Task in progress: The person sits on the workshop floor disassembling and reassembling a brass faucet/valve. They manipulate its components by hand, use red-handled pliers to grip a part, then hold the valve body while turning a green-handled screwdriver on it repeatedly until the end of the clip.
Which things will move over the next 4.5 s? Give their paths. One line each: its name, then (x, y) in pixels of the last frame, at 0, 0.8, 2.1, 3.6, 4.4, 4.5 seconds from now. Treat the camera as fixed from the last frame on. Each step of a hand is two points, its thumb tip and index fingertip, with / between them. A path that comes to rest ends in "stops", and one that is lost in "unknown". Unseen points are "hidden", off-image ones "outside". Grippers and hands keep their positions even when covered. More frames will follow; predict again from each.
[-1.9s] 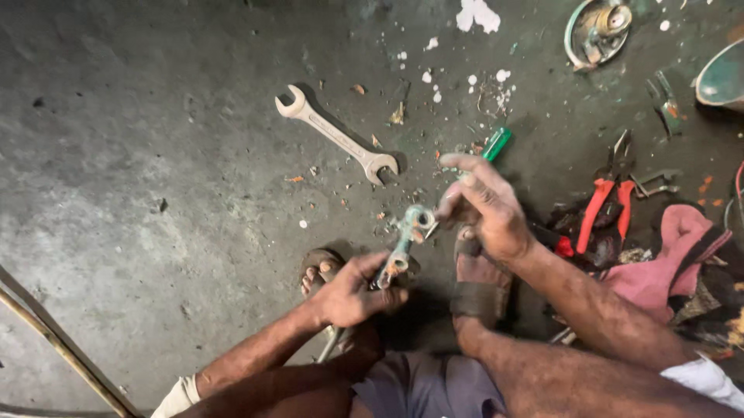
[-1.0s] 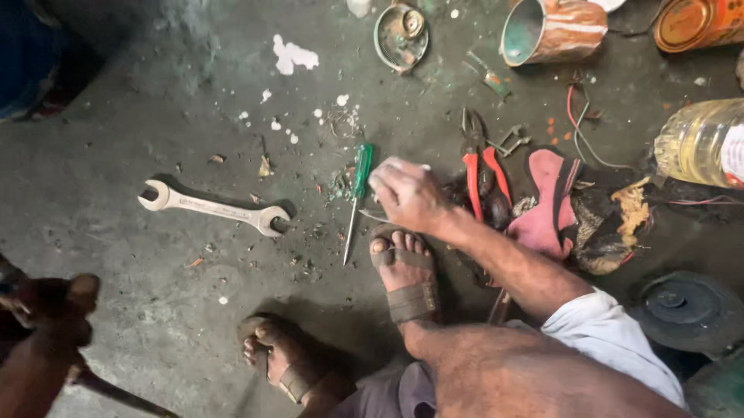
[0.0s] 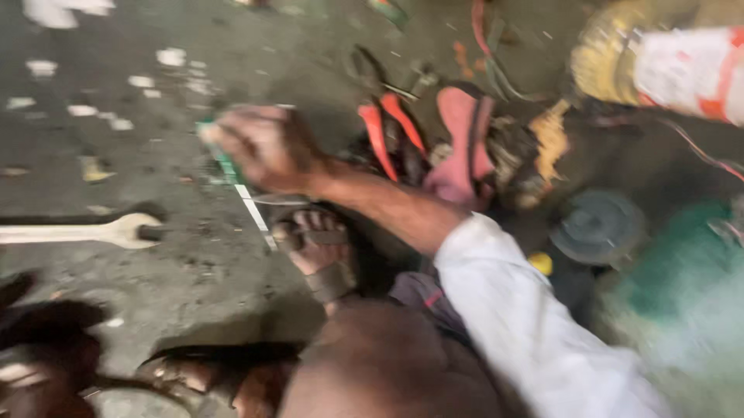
paint-stained metal valve (spray gun) body with hose: (140, 238) (151, 227) (62, 257) (132, 180) (194, 167) (192, 168)
small U-shaped metal bracket: (425, 77) (425, 77) (425, 77) (365, 123) (276, 155) (277, 146)
thin metal needle rod: (398, 91) (398, 91) (398, 91) (309, 136) hidden hidden
left hand: (82, 333)/(98, 317) (197, 250)/(191, 237) (146, 278)/(106, 256) (205, 231)/(184, 205) (255, 219)/(216, 178) (256, 222)/(216, 181)
right hand: (172, 114)/(178, 109) outside (278, 62)/(280, 40) (382, 131)/(400, 11) (284, 147)/(278, 102) (276, 134)/(270, 106)

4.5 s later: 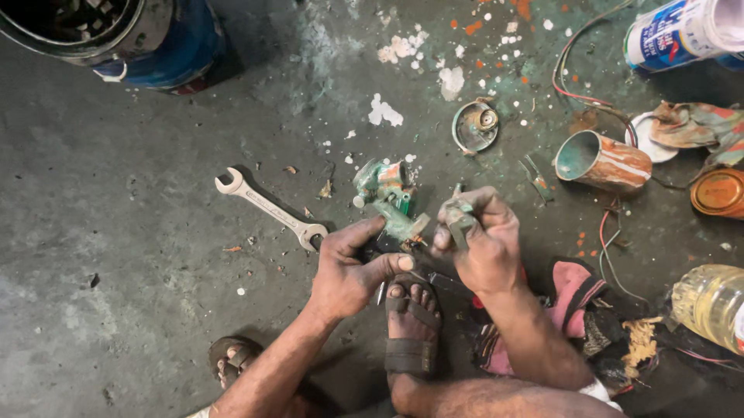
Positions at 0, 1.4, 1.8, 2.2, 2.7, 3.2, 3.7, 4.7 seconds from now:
paint-stained metal valve (spray gun) body with hose: (393, 212) (412, 220) (429, 229) (418, 217) (404, 212) (389, 210) (385, 208) (386, 204)
small U-shaped metal bracket: (459, 224) hidden (410, 235) (395, 230) (383, 223) (370, 220) (361, 216) (355, 249)
left hand: (409, 264)/(397, 227) (424, 289)/(349, 174) (406, 261)/(407, 211) (391, 246)/(393, 207) (375, 240)/(380, 206) (362, 233)/(366, 209) (353, 230)/(360, 206) (344, 276)/(360, 241)
right hand: (462, 217)/(464, 202) (416, 232)/(417, 205) (427, 249)/(438, 204) (448, 266)/(448, 211) (401, 259)/(417, 199) (392, 260)/(411, 194) (389, 257)/(407, 197) (385, 246)/(403, 192)

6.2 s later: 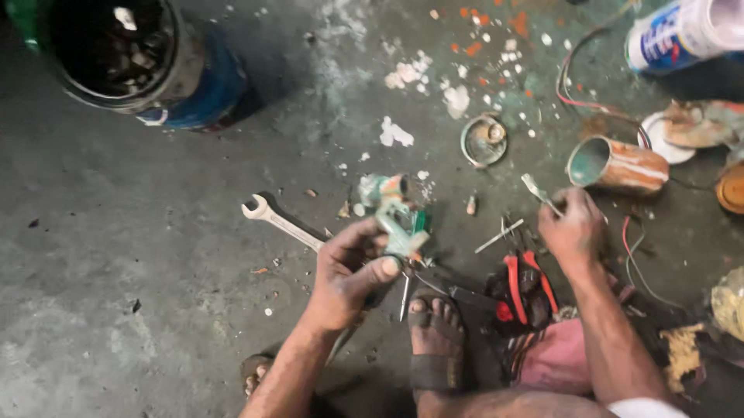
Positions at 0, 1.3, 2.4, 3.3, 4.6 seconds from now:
paint-stained metal valve (spray gun) body with hose: (395, 225) (172, 319) (313, 271) (330, 260) (343, 269)
long forked metal trigger lever: (539, 194) (254, 275) (354, 284) (334, 275) (347, 281)
left hand: (390, 271)/(390, 231) (257, 349)/(214, 294) (323, 307)/(300, 257) (316, 283)/(323, 267) (354, 294)/(347, 271)
right hand: (537, 190)/(551, 184) (245, 274)/(211, 261) (360, 285)/(328, 261) (361, 276)/(340, 257) (373, 286)/(377, 220)

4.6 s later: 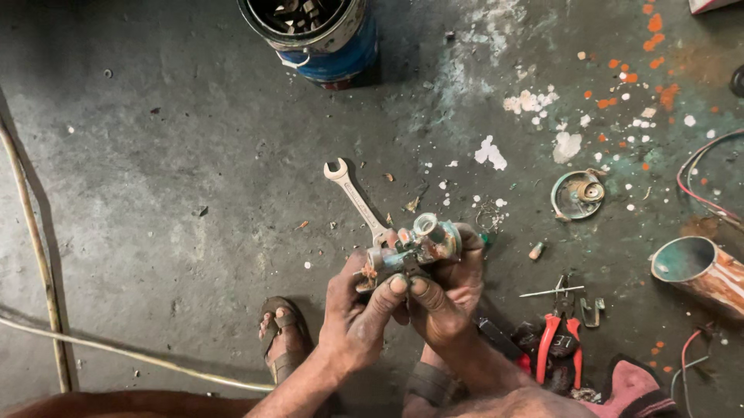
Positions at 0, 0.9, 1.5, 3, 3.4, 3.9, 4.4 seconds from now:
paint-stained metal valve (spray gun) body with hose: (398, 258) (424, 256) (404, 253) (441, 273) (490, 301) (391, 228) (405, 250)
long forked metal trigger lever: (410, 269) (439, 261) (422, 256) hidden hidden hidden hidden
left hand: (399, 283)/(397, 261) (418, 284)/(410, 239) (396, 274)/(406, 229) (456, 302)/(440, 252) (493, 323)/(478, 283) (401, 242)/(395, 211) (406, 263)/(406, 233)
right hand: (421, 284)/(446, 228) (439, 274)/(474, 224) (429, 273)/(407, 253) (441, 290)/(421, 259) (492, 311)/(442, 274) (431, 252)/(424, 233) (587, 190)/(593, 173)

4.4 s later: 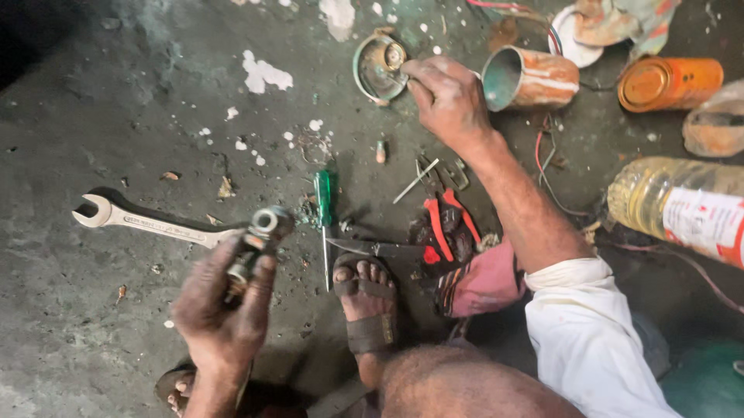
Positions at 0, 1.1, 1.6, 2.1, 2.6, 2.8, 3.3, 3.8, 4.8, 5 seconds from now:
paint-stained metal valve (spray gun) body with hose: (252, 250) (258, 203) (252, 211) (252, 211) (252, 211) (252, 211) (252, 211) (252, 211) (290, 243) (298, 244)
long forked metal trigger lever: hidden (274, 203) (262, 208) (262, 208) (262, 208) (262, 208) (262, 208) (262, 208) (302, 246) (309, 249)
small metal pivot screw: (401, 75) (354, 213) (342, 261) (352, 267) (343, 262) (341, 264) (339, 263) (333, 256) (320, 234) (317, 233)
left hand: (265, 261)/(240, 233) (266, 209)/(242, 190) (330, 270)/(324, 257) (333, 270)/(337, 278) (327, 264)/(329, 272) (328, 263)/(331, 273) (323, 262)/(325, 268) (337, 264)/(325, 262) (294, 260)/(298, 224) (304, 265)/(301, 226)
right hand: (386, 62)/(379, 39) (356, 195)/(346, 190) (349, 256)/(348, 253) (365, 255)/(354, 259) (360, 264)/(344, 253) (354, 266)/(347, 258) (353, 260)/(348, 255) (338, 247)/(325, 244) (338, 241)/(334, 228) (339, 244)/(336, 231)

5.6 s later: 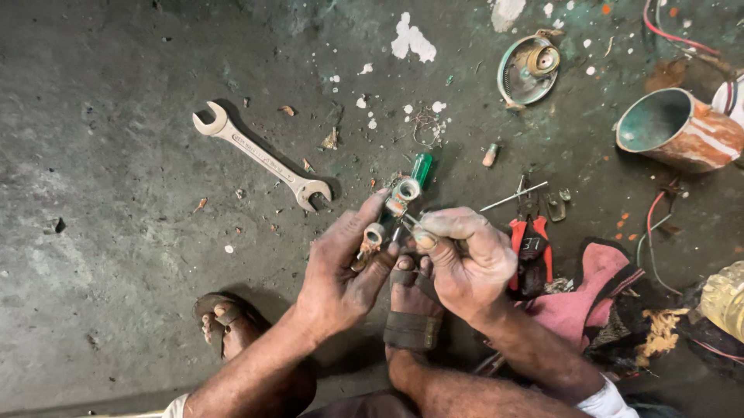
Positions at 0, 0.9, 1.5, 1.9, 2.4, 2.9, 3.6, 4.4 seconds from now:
paint-stained metal valve (spray gun) body with hose: (388, 216) (395, 228) (393, 223) (399, 229) (398, 229) (401, 226) stops
small metal pivot screw: (412, 221) (417, 228) (422, 225) (418, 229) (419, 228) (425, 228) (421, 224) (423, 221)
left hand: (393, 250)/(382, 193) (409, 262)/(383, 208) (396, 257)/(377, 202) (396, 262)/(386, 211) (396, 263)/(387, 209) (396, 258)/(388, 207) (395, 259)/(382, 204) (399, 256)/(389, 201)
right hand: (426, 234)/(435, 229) (432, 226)/(434, 229) (445, 232)/(435, 221) (437, 223)/(431, 247) (433, 230)/(430, 233) (450, 234)/(442, 234) (447, 219)/(430, 235) (439, 207)/(430, 228)

